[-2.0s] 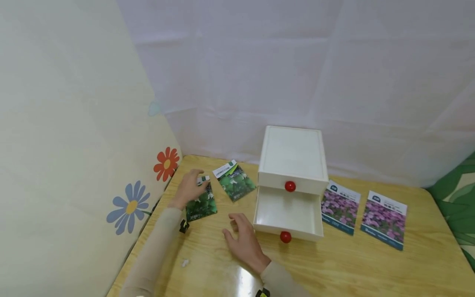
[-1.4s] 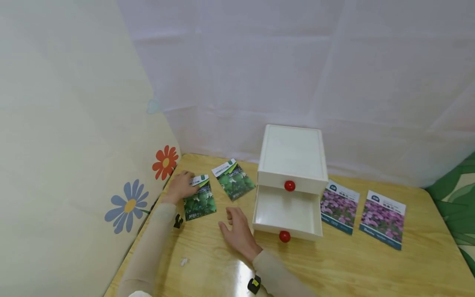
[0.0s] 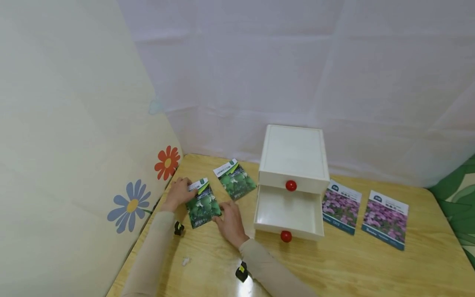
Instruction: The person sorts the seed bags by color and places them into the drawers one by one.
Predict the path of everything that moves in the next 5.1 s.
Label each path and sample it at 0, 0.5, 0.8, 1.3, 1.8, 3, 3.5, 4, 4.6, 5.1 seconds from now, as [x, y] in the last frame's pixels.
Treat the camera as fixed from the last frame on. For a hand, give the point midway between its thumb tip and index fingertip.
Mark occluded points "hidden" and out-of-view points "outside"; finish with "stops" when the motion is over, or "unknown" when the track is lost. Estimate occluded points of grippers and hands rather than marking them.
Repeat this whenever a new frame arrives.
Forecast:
green seed packet: [203, 204] [197, 203] [194, 200] [193, 200] [199, 200] [226, 209] [237, 211] [253, 212] [270, 212] [279, 214]
left hand: [194, 188] [187, 185] [184, 182] [181, 181] [184, 183] [204, 196] [214, 202] [229, 206] [245, 210] [256, 209]
right hand: [215, 214] [212, 210] [210, 207] [214, 205] [222, 203] [257, 212] [271, 211] [290, 210] [307, 206] [317, 216]

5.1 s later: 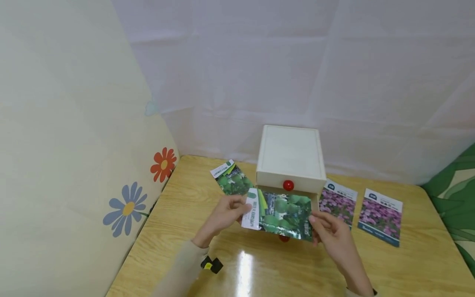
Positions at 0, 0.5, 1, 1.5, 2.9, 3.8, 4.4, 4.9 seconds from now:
green seed packet: [277, 214] [285, 212] [287, 209] [288, 206] [287, 197] [286, 194] [285, 199] [285, 199]
left hand: [254, 210] [261, 209] [263, 207] [263, 207] [261, 200] [262, 197] [261, 198] [255, 193]
right hand: [314, 216] [321, 223] [322, 219] [322, 214] [319, 201] [318, 198] [317, 199] [308, 204]

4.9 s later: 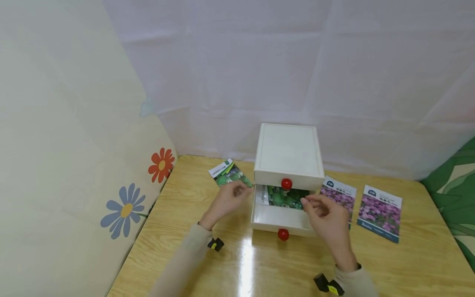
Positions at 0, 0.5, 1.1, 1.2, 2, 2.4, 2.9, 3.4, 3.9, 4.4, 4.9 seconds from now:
green seed packet: [230, 175] [230, 175] [235, 181] [235, 181] [234, 181] [233, 183] [231, 189] [228, 192] [222, 195] [216, 196] [213, 193]
left hand: [253, 192] [236, 183] [228, 170] [228, 170] [226, 175] [226, 177] [224, 183] [216, 184] [200, 186] [195, 189] [190, 184]
right hand: [307, 202] [277, 215] [251, 223] [247, 225] [227, 229] [231, 217] [235, 209] [235, 207] [235, 206] [233, 206] [231, 203]

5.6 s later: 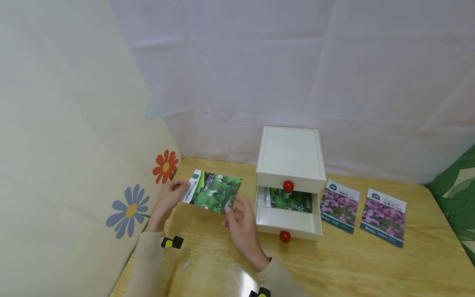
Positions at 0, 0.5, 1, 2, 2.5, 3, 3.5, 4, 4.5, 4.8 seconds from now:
green seed packet: [212, 192] [213, 193] [219, 195] [236, 203] [246, 207] [257, 209] [271, 212] [279, 213] [284, 213] [285, 213]
left hand: [189, 185] [190, 187] [195, 191] [210, 199] [220, 204] [230, 207] [242, 218] [248, 223] [254, 225] [256, 225]
right hand: [231, 203] [234, 208] [245, 211] [267, 221] [278, 225] [291, 230] [306, 231] [314, 233] [319, 233] [321, 231]

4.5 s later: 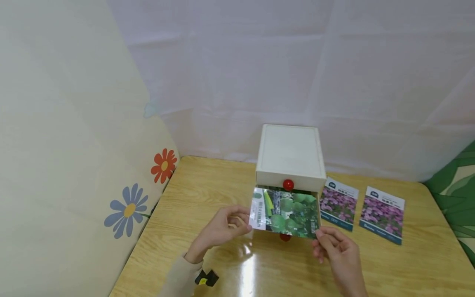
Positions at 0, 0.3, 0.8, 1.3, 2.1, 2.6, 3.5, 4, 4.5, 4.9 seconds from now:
green seed packet: [284, 212] [284, 212] [286, 208] [288, 203] stops
white drawer with red knob: [286, 238] [286, 238] [286, 238] [286, 238] [286, 238] [286, 238] [286, 238] [286, 238] [286, 238] [286, 227]
left hand: [254, 224] [256, 224] [260, 220] [260, 216] [260, 214] [257, 213] [253, 186] [260, 167] [265, 162] [265, 163]
right hand: [319, 231] [321, 230] [323, 225] [322, 221] [322, 219] [323, 224] [316, 242] [292, 247] [288, 242] [285, 238]

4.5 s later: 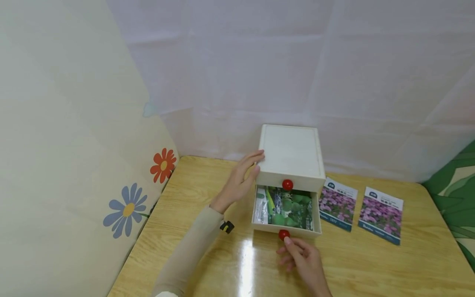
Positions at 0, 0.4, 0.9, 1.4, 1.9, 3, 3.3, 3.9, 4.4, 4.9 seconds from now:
white drawer with red knob: [286, 229] [286, 228] [286, 223] [287, 218] [285, 211] [286, 200] [286, 200] stops
right hand: [287, 242] [284, 238] [285, 232] [285, 226] [285, 220] [285, 207] [285, 205] [285, 202] [284, 200] [285, 198]

